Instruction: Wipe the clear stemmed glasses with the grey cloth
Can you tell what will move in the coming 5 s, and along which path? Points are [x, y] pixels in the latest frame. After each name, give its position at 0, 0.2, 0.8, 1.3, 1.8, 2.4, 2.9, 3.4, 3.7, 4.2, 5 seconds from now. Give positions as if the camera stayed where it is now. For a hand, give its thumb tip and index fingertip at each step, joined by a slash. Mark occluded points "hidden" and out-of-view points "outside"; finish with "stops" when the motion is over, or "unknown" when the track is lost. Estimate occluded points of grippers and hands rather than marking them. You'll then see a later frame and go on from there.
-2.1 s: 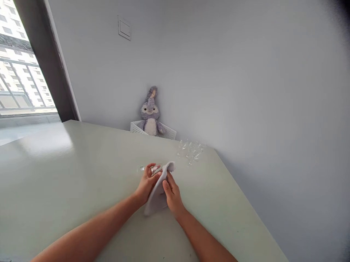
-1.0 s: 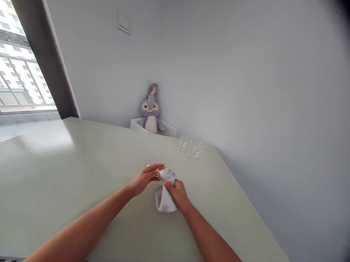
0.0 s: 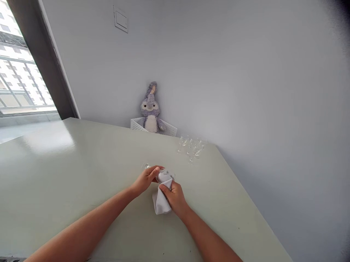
grey cloth: [162, 197] [171, 193] [173, 191] [182, 191] [162, 174] [183, 185] [157, 196] [155, 201] [164, 182] [158, 191] [157, 193]
clear stemmed glass: [161, 175] [164, 174] [165, 175] [161, 194] [160, 178] [174, 178] [172, 171] [159, 169] [148, 161] [134, 146] [102, 134]
left hand: [160, 169]/[166, 168] [163, 174]/[167, 165] [160, 176]/[162, 172] [160, 194]/[158, 201] [158, 179]/[154, 187] [168, 186]/[169, 181] [167, 189]/[168, 169] [164, 177]/[164, 167] [157, 168]/[155, 158] [143, 149]/[135, 144] [111, 135]/[100, 130]
right hand: [163, 183]/[162, 186] [169, 178]/[165, 177] [170, 178]/[168, 179] [186, 193]/[186, 194] [162, 183]/[160, 171] [176, 169]/[175, 166] [160, 180]/[158, 183] [159, 183]/[156, 182] [169, 178]/[165, 182] [163, 179]/[164, 184] [162, 181]/[164, 187]

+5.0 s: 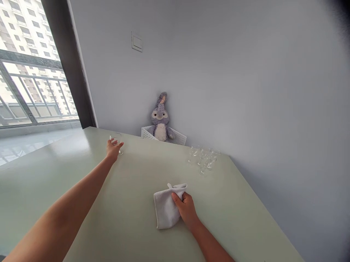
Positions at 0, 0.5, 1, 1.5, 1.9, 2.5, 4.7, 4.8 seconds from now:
grey cloth: [167, 207] [178, 200] [179, 211] [159, 218] stops
clear stemmed glass: [116, 143] [107, 151] stops
clear stemmed glass: [193, 154] [193, 154] [193, 154] [194, 153] [175, 155] [113, 149] [114, 144] [114, 144]
clear stemmed glass: [204, 164] [204, 164] [204, 164] [205, 160] [190, 163] [155, 165] [123, 147] [123, 147]
clear stemmed glass: [201, 156] [201, 156] [201, 156] [201, 156] [201, 156] [201, 156] [159, 164] [153, 163]
left hand: [124, 143]/[115, 139] [140, 151]/[140, 144] [181, 161]/[180, 155] [194, 156]/[193, 155] [175, 163]/[175, 161] [119, 154]/[118, 154] [132, 168]/[128, 163] [133, 170]/[128, 166]
right hand: [173, 194]/[174, 200] [186, 198]/[185, 196] [191, 202]/[188, 200] [202, 166]/[203, 164] [185, 167]/[184, 167] [149, 174]/[150, 170] [165, 172]/[165, 166] [175, 169]/[175, 163]

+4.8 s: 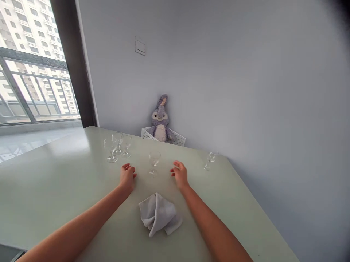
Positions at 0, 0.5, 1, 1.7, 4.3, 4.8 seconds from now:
grey cloth: [159, 215] [159, 215] [159, 215] [159, 215] [177, 191] [159, 196]
clear stemmed glass: [154, 162] [146, 159] [125, 151] stops
clear stemmed glass: [210, 159] [209, 159] [187, 163] [163, 167] [148, 168] [155, 173]
left hand: [134, 169]/[130, 164] [150, 168]/[148, 162] [131, 157]/[130, 154] [153, 177]/[151, 163] [145, 169]/[144, 163] [156, 176]/[155, 167]
right hand: [175, 168]/[175, 162] [202, 160]/[206, 160] [183, 167]/[183, 167] [166, 177]/[165, 173] [185, 177]/[185, 176] [167, 187]/[163, 181]

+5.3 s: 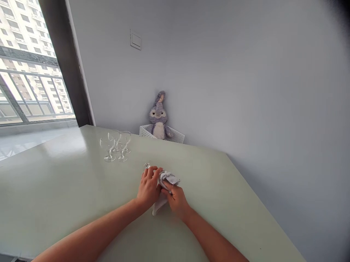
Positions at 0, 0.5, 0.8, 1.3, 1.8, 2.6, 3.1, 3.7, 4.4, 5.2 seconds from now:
grey cloth: [166, 188] [168, 197] [169, 195] [172, 198] [172, 200] [168, 198] [186, 172] [180, 183] [175, 193] [184, 175]
clear stemmed glass: [160, 176] [169, 179] [170, 180] [171, 182] [170, 185] [169, 181] [165, 171] [176, 184] [184, 173] [167, 178]
left hand: [158, 182]/[164, 169] [163, 184]/[166, 174] [166, 185]/[168, 175] [167, 187]/[168, 185] [165, 188]/[163, 193] [166, 188]/[165, 181] [162, 176]/[162, 183] [169, 190]/[170, 182] [174, 182]/[179, 169] [171, 173]/[165, 170]
right hand: [163, 189]/[158, 180] [168, 191]/[165, 184] [171, 188]/[169, 186] [172, 194]/[170, 191] [173, 198]/[170, 194] [171, 191]/[168, 187] [188, 173]/[185, 166] [184, 170]/[176, 173] [179, 178]/[173, 175] [180, 182]/[175, 175]

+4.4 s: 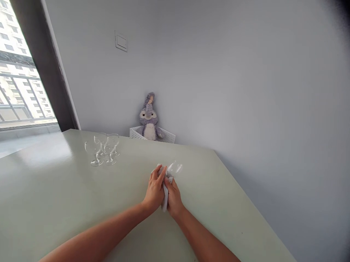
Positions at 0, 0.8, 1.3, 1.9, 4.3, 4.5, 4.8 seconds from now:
grey cloth: [166, 192] [174, 174] [174, 179] [169, 171] [151, 217] stops
clear stemmed glass: [173, 171] [155, 178] [154, 175] [147, 173] [203, 159] [201, 157] [201, 157]
left hand: [163, 181]/[168, 168] [159, 173]/[155, 170] [164, 182]/[155, 168] [151, 169]/[144, 167] [122, 155]/[108, 155] [120, 154]/[108, 153] [121, 152]/[116, 149]
right hand: [167, 177]/[162, 174] [169, 181]/[164, 174] [165, 181]/[166, 182] [164, 184]/[164, 184] [200, 165]/[199, 166] [199, 166]/[199, 163] [198, 165]/[199, 162]

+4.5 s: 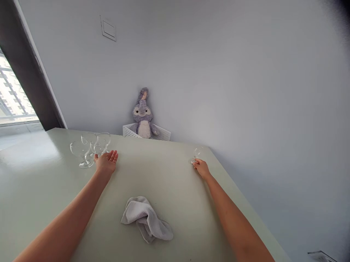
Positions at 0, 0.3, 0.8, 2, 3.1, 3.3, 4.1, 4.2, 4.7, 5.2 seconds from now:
grey cloth: [146, 218] [146, 218] [146, 218] [165, 191] [164, 198] [160, 190] [161, 191] [162, 194] [161, 192] [163, 189]
clear stemmed glass: [100, 151] [101, 150] [134, 155] [145, 172] [159, 178] [158, 179] [158, 177] [159, 177] [160, 174] [161, 175]
left hand: [112, 154]/[98, 154] [112, 152]/[107, 150] [136, 161]/[131, 157] [152, 170]/[150, 164] [162, 182]/[165, 171] [159, 175]/[163, 170] [160, 178]/[164, 170] [161, 182]/[166, 172] [161, 180]/[165, 170] [161, 178]/[164, 169]
right hand: [194, 163]/[194, 160] [193, 162]/[194, 160] [197, 164]/[199, 166] [171, 177]/[165, 172] [170, 180]/[164, 181] [159, 193]/[157, 190] [168, 181]/[164, 186] [171, 178]/[166, 182] [169, 180]/[166, 183] [168, 179]/[165, 183]

